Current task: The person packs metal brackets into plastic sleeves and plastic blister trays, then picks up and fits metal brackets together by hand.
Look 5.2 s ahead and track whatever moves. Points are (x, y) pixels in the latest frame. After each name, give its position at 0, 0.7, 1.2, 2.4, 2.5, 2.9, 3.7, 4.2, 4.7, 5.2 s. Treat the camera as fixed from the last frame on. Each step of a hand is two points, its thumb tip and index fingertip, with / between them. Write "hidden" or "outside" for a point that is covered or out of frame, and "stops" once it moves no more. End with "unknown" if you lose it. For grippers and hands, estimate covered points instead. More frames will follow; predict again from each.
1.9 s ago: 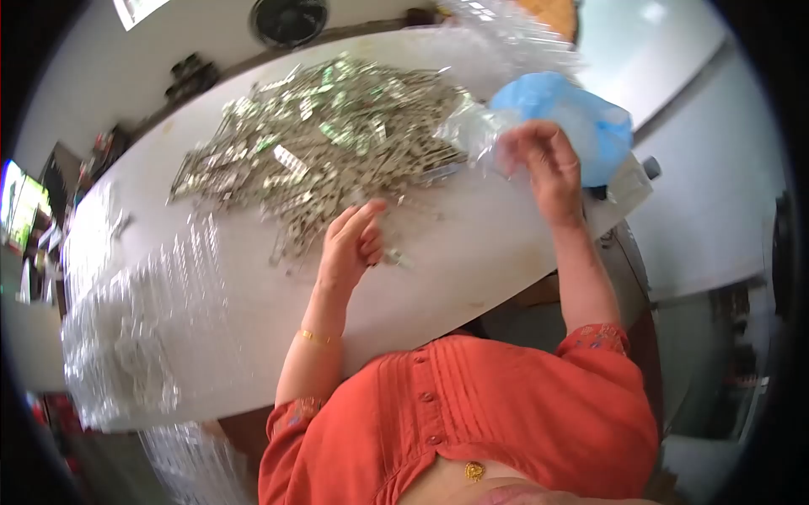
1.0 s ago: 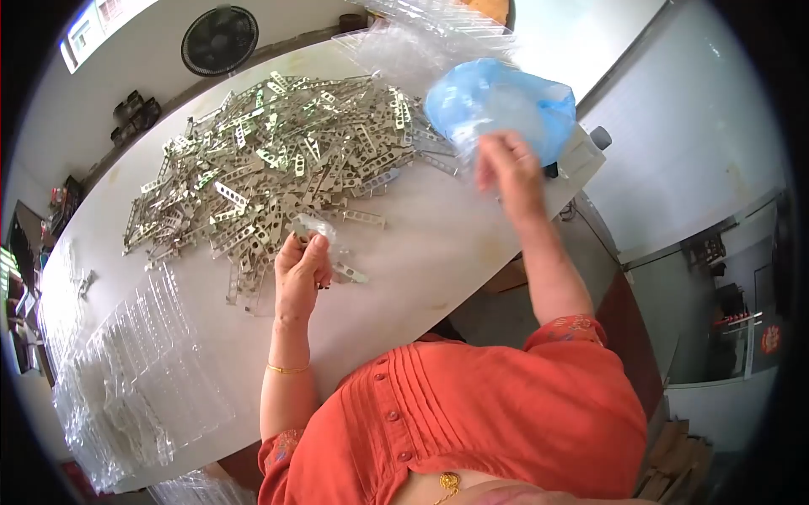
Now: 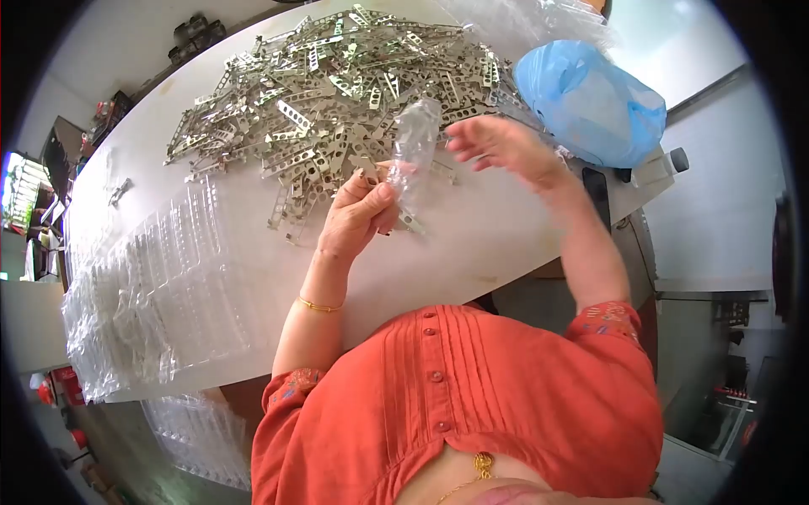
clear plastic sleeve: (415, 145) (415, 146) (429, 133) (423, 141) (422, 141) (423, 142) (430, 143) (433, 143) (432, 153) (438, 147)
perforated metal bracket pair: (369, 174) (364, 169) (355, 167) stops
left hand: (387, 184)/(405, 167) (384, 170)/(386, 177) (372, 162)/(382, 172) (365, 162)/(378, 171) (371, 163)/(382, 173) (367, 162)/(372, 171) (373, 167)/(384, 170) (372, 167)/(382, 171) (373, 170)/(385, 164) (371, 169)/(384, 162)
right hand: (469, 126)/(454, 136) (452, 102)/(450, 104) (499, 92)/(495, 95) (490, 114)/(486, 109) (485, 117)/(482, 113) (483, 123)/(480, 119) (497, 116)/(492, 117) (495, 118)/(490, 114) (505, 127)/(503, 127) (443, 150)/(440, 149)

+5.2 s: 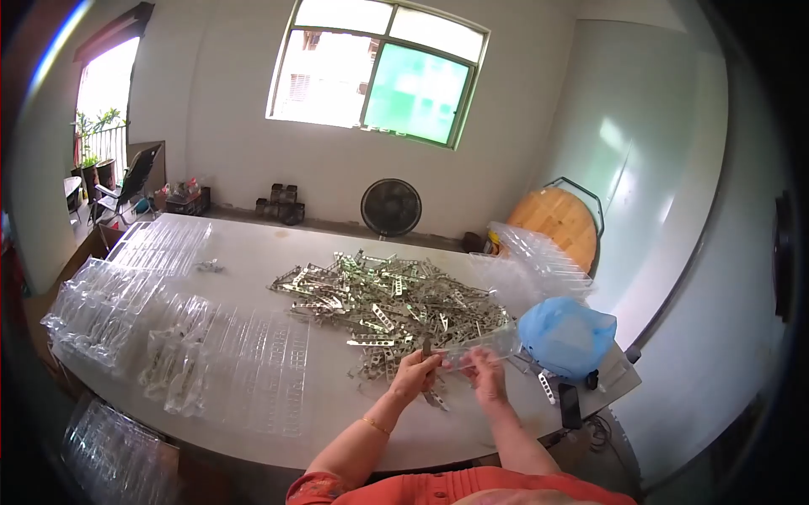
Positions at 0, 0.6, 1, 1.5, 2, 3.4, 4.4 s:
clear plastic sleeve: (478, 348) (471, 338) (473, 333) (474, 340) (476, 338) (461, 347) (471, 346)
left hand: (440, 354)/(446, 354) (431, 353)/(436, 353) (431, 355)/(434, 356) (431, 355)/(435, 357) (433, 356)/(435, 359) (433, 359)/(431, 362) (444, 363)/(441, 364)

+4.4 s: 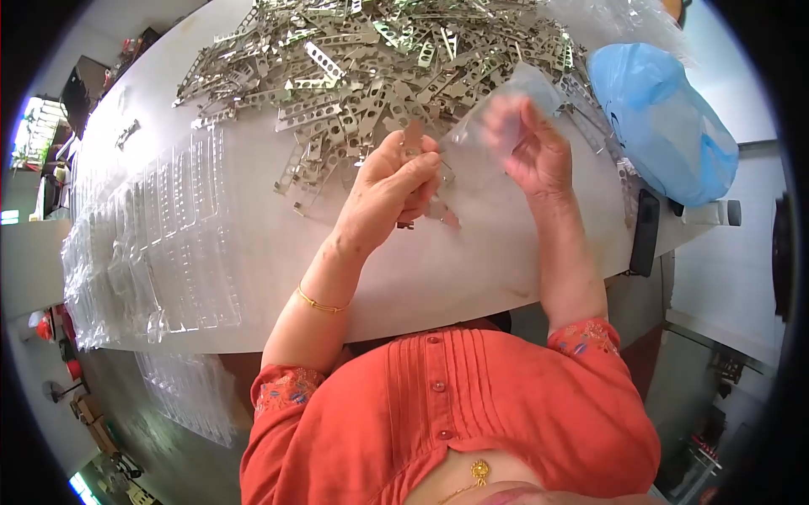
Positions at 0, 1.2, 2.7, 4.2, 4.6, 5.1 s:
clear plastic sleeve: (496, 111) (470, 140) (492, 109) (464, 94) (456, 106) (451, 107)
perforated metal bracket pair: (411, 145) hidden hidden (451, 140) (454, 129) (449, 120)
left hand: (430, 154)/(430, 151) (451, 185)/(454, 166) (440, 168)/(438, 128) (438, 157)/(439, 154) (435, 158)/(426, 120) (432, 154)/(439, 135)
right hand: (533, 105)/(519, 102) (471, 146)/(464, 145) (510, 114)/(499, 116) (472, 136)/(466, 119) (445, 167)/(440, 152) (458, 146)/(453, 131)

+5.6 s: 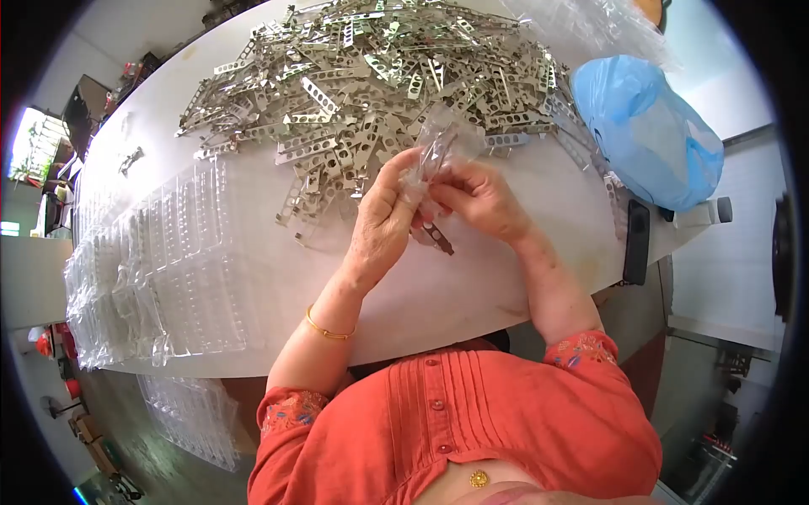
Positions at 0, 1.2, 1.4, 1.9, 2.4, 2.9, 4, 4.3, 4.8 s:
clear plastic sleeve: (439, 149) (440, 178) (442, 171) (442, 156) (439, 154) (450, 162) (452, 162) (453, 156) (441, 160)
perforated metal bracket pair: (434, 159) (445, 177) (449, 169) (460, 149) (471, 144) (453, 164) (455, 168) (460, 159) (455, 158)
left hand: (423, 185)/(423, 157) (413, 182)/(419, 171) (404, 175)/(409, 168) (391, 170)/(390, 166) (366, 169)/(364, 159) (431, 194)/(426, 182) (431, 189)/(431, 183) (405, 173)/(413, 172) (377, 164)/(381, 166)
right hand: (436, 192)/(429, 186) (464, 158)/(462, 167) (476, 147)/(474, 157) (487, 134)/(483, 143) (498, 132)/(493, 139) (472, 158)/(470, 160) (466, 165)/(465, 152) (488, 144)/(487, 133) (484, 145)/(481, 136)

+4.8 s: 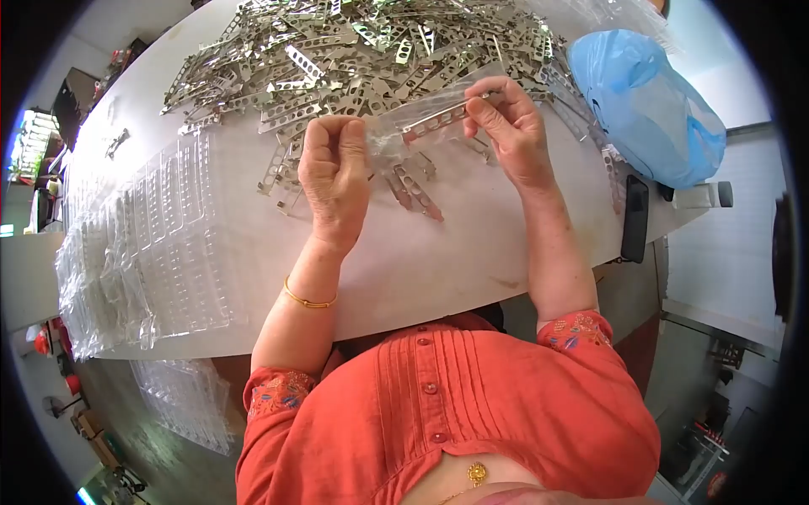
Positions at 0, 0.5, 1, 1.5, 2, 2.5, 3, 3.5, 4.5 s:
clear plastic sleeve: (430, 120) (438, 139) (115, 183) (114, 197) (133, 201) (126, 195) hidden hidden hidden
perforated metal bracket pair: (445, 119) (453, 134) (115, 174) (114, 194) (134, 197) (128, 191) hidden hidden hidden
left hand: (362, 125)/(365, 127) (421, 164)/(413, 164) (118, 210)/(116, 210) (112, 214)/(116, 214) (132, 217)/(131, 215) (129, 200)/(125, 203) (213, 109)/(203, 110) (229, 87)/(228, 82) (327, 123)/(355, 117)
right hand: (477, 105)/(474, 96) (456, 133)/(454, 125) (478, 118)/(458, 95) (485, 108)/(467, 87) (484, 105)/(468, 86) (488, 108)/(474, 92) (485, 109)/(472, 101) (483, 108)/(472, 101) (430, 133)/(427, 112)

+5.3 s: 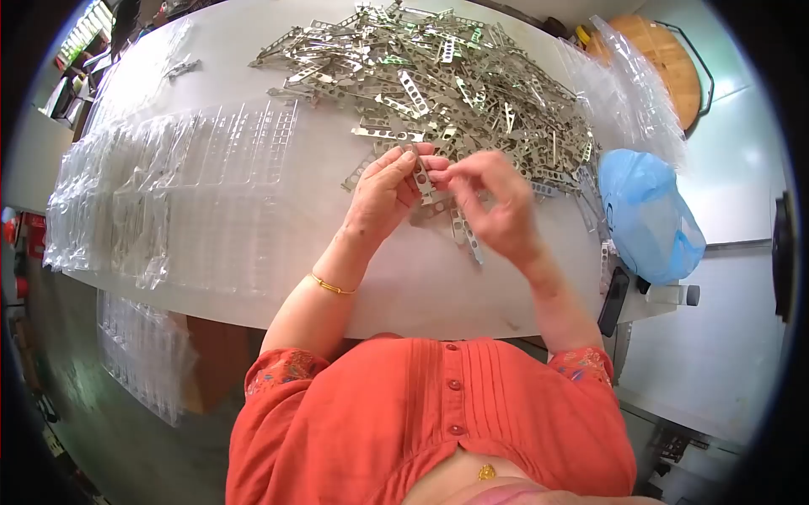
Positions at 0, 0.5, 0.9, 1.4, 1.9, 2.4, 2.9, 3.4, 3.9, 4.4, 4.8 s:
perforated metal bracket: (422, 177) (417, 166) (412, 160) (465, 171) (476, 189) stops
perforated metal bracket: (413, 92) (413, 93) (431, 76) (516, 156) (505, 188) (492, 195) (493, 193) (483, 200) (478, 199) (502, 191) (491, 194)
left hand: (411, 153)/(431, 149) (409, 152)/(425, 149) (407, 147)/(422, 148) (461, 171)/(475, 175) (476, 184)/(484, 180) (474, 192)/(476, 187) (474, 190)/(476, 187) (477, 191)/(481, 193) (479, 194)/(483, 195) (476, 189)/(472, 164) (475, 192)/(472, 167)
right hand: (455, 185)/(457, 169) (415, 92)/(429, 94) (437, 85)/(442, 89) (519, 167)/(516, 169) (510, 191)/(508, 192) (497, 200)/(497, 200) (498, 200)/(497, 200) (487, 204)/(485, 194) (484, 209)/(488, 209) (504, 197)/(507, 206) (496, 202)/(498, 209)

